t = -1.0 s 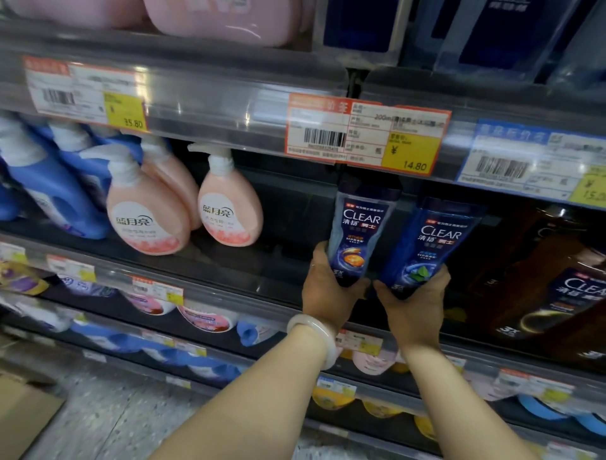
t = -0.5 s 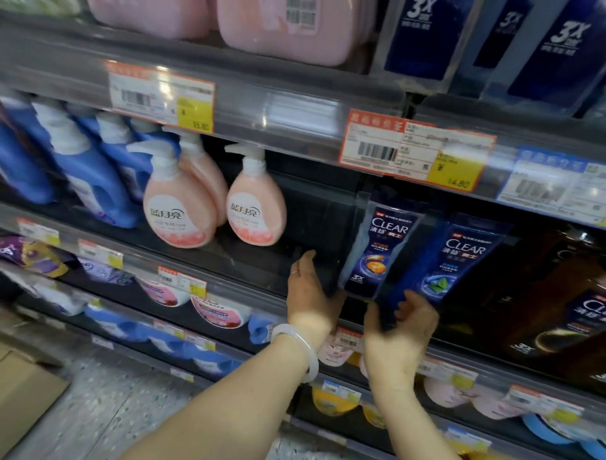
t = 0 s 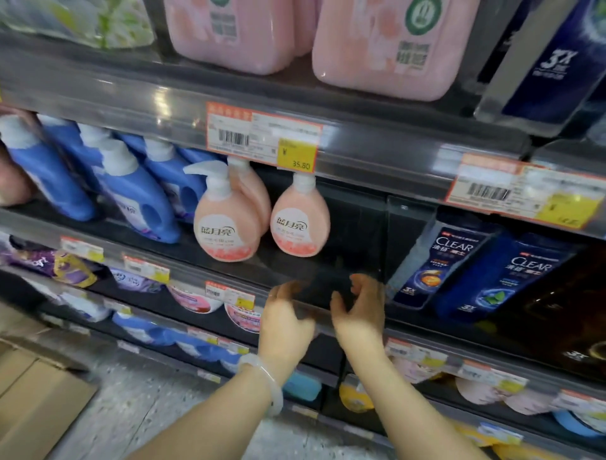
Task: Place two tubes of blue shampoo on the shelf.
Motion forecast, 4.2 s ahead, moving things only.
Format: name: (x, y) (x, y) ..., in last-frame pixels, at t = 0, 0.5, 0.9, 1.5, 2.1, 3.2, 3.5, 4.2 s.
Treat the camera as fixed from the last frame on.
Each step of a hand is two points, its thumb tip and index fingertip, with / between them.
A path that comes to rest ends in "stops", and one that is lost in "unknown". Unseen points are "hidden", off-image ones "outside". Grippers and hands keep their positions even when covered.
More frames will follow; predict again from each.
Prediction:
amber CLEAR pump bottle: (585, 327) (585, 327) (585, 327) (585, 327) outside (595, 303) (592, 310) (588, 304)
left hand: (311, 312)/(309, 286) (336, 313)/(329, 290) (448, 306)/(412, 253) (433, 297)/(408, 255) (486, 353)/(448, 306) (539, 358)/(525, 321) (554, 369)/(517, 316) (593, 359)/(555, 304)
right hand: (339, 290)/(352, 272) (373, 322)/(382, 307) (443, 306)/(504, 297) (448, 300)/(496, 295) (545, 324)/outside (545, 319)/(599, 328) (605, 376)/outside outside

